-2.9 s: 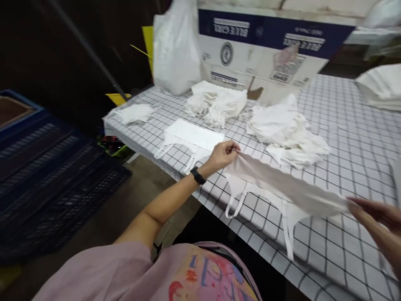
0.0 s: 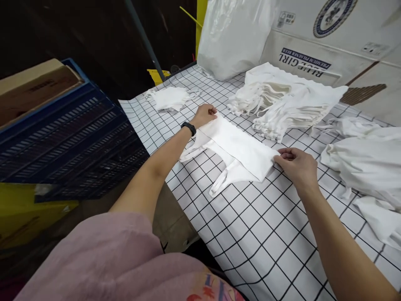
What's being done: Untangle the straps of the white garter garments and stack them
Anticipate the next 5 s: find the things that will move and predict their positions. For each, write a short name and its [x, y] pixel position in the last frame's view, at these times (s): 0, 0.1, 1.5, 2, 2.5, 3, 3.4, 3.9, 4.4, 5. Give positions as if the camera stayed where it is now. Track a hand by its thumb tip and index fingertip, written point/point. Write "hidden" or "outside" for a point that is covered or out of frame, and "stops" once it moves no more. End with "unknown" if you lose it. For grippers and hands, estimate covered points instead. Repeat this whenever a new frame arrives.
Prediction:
white garter garment: [238, 150] [236, 150] [226, 154] stops
right hand: [276, 158]/[277, 153] [275, 157]/[278, 153] outside outside outside outside unknown

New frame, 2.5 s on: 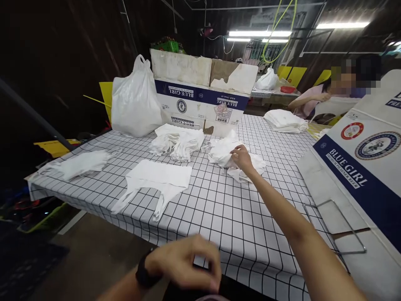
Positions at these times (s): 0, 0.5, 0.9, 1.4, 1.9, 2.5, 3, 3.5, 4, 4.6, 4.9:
white garter garment: [224, 150] [231, 152] [250, 140] [254, 176] [241, 203] [271, 197] [250, 224] [281, 227] [275, 212] [277, 201] [275, 205]
right hand: [233, 155]/[229, 154] [241, 156]/[240, 158] [274, 134]/[272, 134] [280, 158]/[280, 156] [258, 182]/[254, 184] [302, 170]/[304, 174] [259, 199]/[248, 171] [287, 191]/[286, 191] [314, 172]/[310, 174] [337, 167]/[329, 167] [324, 176]/[318, 175]

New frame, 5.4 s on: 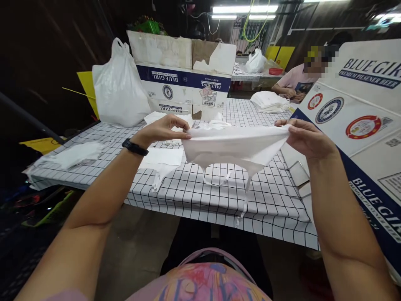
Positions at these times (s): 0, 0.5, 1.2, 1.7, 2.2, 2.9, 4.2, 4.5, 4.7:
white garter garment: [235, 147] [230, 144] [245, 110] [250, 102] [255, 102] [252, 107] [283, 83] [244, 174] [222, 179]
left hand: [193, 139]/[188, 137] [192, 125]/[191, 123] [191, 86]/[186, 73] [193, 75]/[185, 74] [194, 70]/[181, 67] [187, 72]/[189, 72] unknown
right hand: [287, 127]/[289, 130] [271, 138]/[277, 141] [307, 97]/[308, 85] unknown

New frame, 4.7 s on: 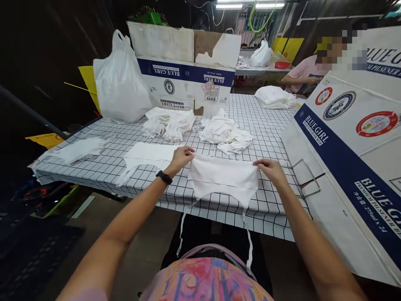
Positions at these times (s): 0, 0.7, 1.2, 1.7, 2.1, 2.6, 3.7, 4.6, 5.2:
white garter garment: [223, 177] [224, 170] [220, 168] [219, 168] [219, 169] [220, 171] [223, 175] [225, 170] [223, 167]
left hand: [194, 156]/[194, 153] [207, 167]/[208, 159] [214, 176]/[219, 164] [230, 189]/[236, 173] [239, 180]/[247, 171] [251, 193]/[254, 178] [253, 197]/[256, 177] [258, 212]/[256, 216] [233, 179]/[235, 175]
right hand: [260, 164]/[255, 165] [250, 170]/[248, 163] [247, 176]/[244, 168] [245, 179]/[245, 169] [249, 180]/[249, 170] [245, 211]/[243, 215] [278, 286]/[269, 282] [253, 217]/[249, 214] [240, 183]/[239, 186]

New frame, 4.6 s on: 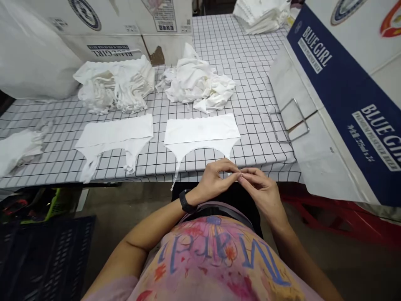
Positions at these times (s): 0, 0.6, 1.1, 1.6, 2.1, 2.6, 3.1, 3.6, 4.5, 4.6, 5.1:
left hand: [243, 172]/[241, 176] [216, 140]/[218, 136] [214, 134]/[215, 138] [215, 131]/[214, 138] [216, 132]/[214, 140] [216, 132]/[214, 140] [215, 132]/[213, 141] [215, 132]/[213, 140] [215, 134]/[214, 141] [214, 135]/[214, 141] [184, 146]/[188, 141]
right hand: [238, 177]/[235, 174] [223, 144]/[222, 148] [217, 136]/[218, 142] [218, 133]/[217, 137] [217, 133]/[218, 137] [219, 133]/[218, 136] [219, 135]/[220, 139] [217, 135]/[219, 140] [225, 147]/[228, 156] [232, 155]/[234, 159] [226, 179]/[225, 180]

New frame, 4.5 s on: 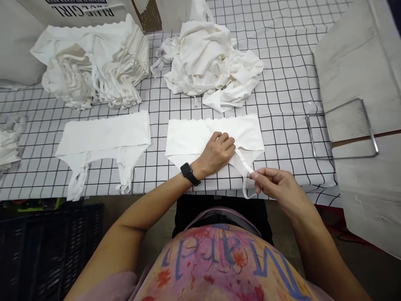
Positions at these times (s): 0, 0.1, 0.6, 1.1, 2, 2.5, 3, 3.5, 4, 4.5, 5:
white garter garment: [214, 140] [214, 141] [216, 146] [215, 149] [208, 170] [202, 184] [204, 168] [206, 157] [211, 146] [211, 141] [208, 140]
left hand: [232, 145]/[230, 153] [231, 146]/[229, 152] [192, 163]/[197, 156] [169, 198]/[179, 191] [181, 198]/[192, 186] [194, 250]/[201, 251] [195, 220]/[195, 222] [196, 207]/[198, 213] [191, 159]/[196, 153] [193, 149]/[195, 150] [194, 149]/[194, 154]
right hand: [250, 172]/[251, 180] [258, 184]/[256, 183] [246, 212]/[242, 206] [175, 208]/[181, 210] [198, 298]/[188, 267] [191, 242]/[197, 245] [196, 221]/[194, 211] [194, 206]/[194, 204] [197, 176]/[201, 175] [189, 160]/[192, 168] [188, 152]/[194, 161]

